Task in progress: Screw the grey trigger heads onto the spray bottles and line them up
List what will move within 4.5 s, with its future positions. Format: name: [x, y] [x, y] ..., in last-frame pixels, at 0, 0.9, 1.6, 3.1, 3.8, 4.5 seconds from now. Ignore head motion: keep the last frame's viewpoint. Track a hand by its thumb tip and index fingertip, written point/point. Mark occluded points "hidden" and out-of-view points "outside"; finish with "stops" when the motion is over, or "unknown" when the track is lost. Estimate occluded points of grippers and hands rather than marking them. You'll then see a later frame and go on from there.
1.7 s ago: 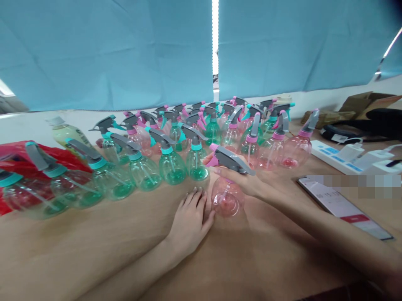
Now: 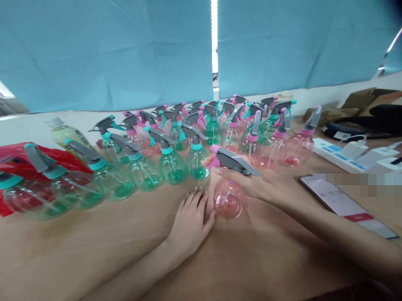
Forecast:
pink spray bottle with grey trigger: [230, 192] [230, 192] [231, 193] [233, 192] [225, 162] [220, 156]
right hand: [215, 169]/[208, 171] [213, 171]/[207, 164] [213, 168]/[209, 173] [232, 196]/[227, 168] [218, 153]/[225, 147] [238, 153]/[240, 144]

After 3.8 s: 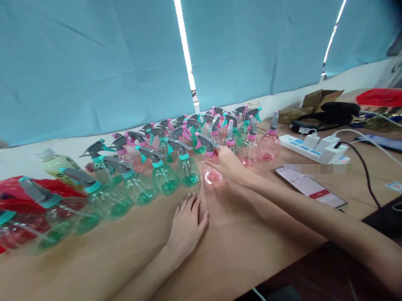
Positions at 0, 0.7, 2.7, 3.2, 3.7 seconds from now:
pink spray bottle with grey trigger: [231, 145] [230, 148] hidden hidden [223, 191]
right hand: [204, 161]/[210, 154] [219, 158]/[221, 151] unknown

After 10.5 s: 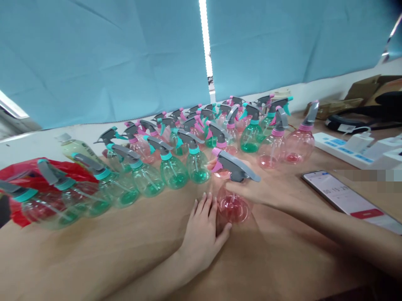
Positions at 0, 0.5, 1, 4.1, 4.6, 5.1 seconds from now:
right hand: [231, 180]/[208, 168] [232, 180]/[213, 167] [230, 179]/[210, 170] [233, 178]/[235, 175] [231, 181]/[230, 178] [233, 180]/[223, 176]

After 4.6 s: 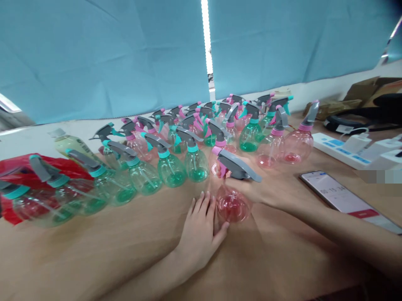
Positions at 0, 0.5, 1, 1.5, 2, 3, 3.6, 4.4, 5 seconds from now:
pink spray bottle with grey trigger: [234, 195] [234, 195] [234, 196] [234, 198] [237, 197] [245, 150] stops
pink spray bottle with grey trigger: [272, 146] [272, 146] [272, 146] [272, 146] [272, 146] [272, 146] [272, 146] [279, 159] [232, 210]
left hand: [226, 224]/[216, 200] [227, 224]/[216, 201] [226, 223]/[217, 201] [225, 223]/[215, 200] [225, 220]/[214, 198] [221, 219]/[214, 196] [219, 219]/[214, 193] [227, 215]/[224, 196] [244, 231]/[224, 185]
right hand: [229, 180]/[228, 177] [232, 179]/[221, 175] [234, 181]/[227, 177] [218, 177]/[226, 161] [234, 200]/[234, 176] [242, 148]/[249, 136] [281, 143]/[285, 137] [274, 156]/[283, 146] [233, 216]/[224, 186]

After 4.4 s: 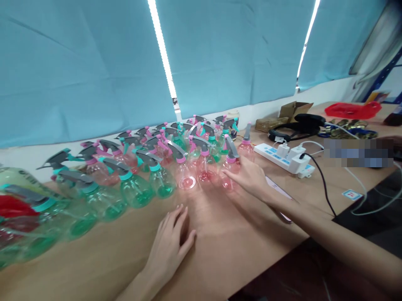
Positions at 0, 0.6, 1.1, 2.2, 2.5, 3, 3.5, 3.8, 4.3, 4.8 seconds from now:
pink spray bottle with grey trigger: [231, 171] [188, 224] [185, 227] [181, 210] [181, 210] [177, 208] [177, 207] [179, 207] [177, 208] [176, 209]
left hand: [191, 229]/[189, 211] [203, 241]/[185, 202] unknown
right hand: [226, 170]/[233, 161] [180, 229]/[175, 203] [164, 203]/[168, 196] [166, 185]/[176, 191] [169, 185]/[177, 191] [162, 188]/[159, 188] [166, 189]/[158, 186] [168, 188]/[163, 187] [165, 190]/[154, 179] [166, 189]/[155, 180]

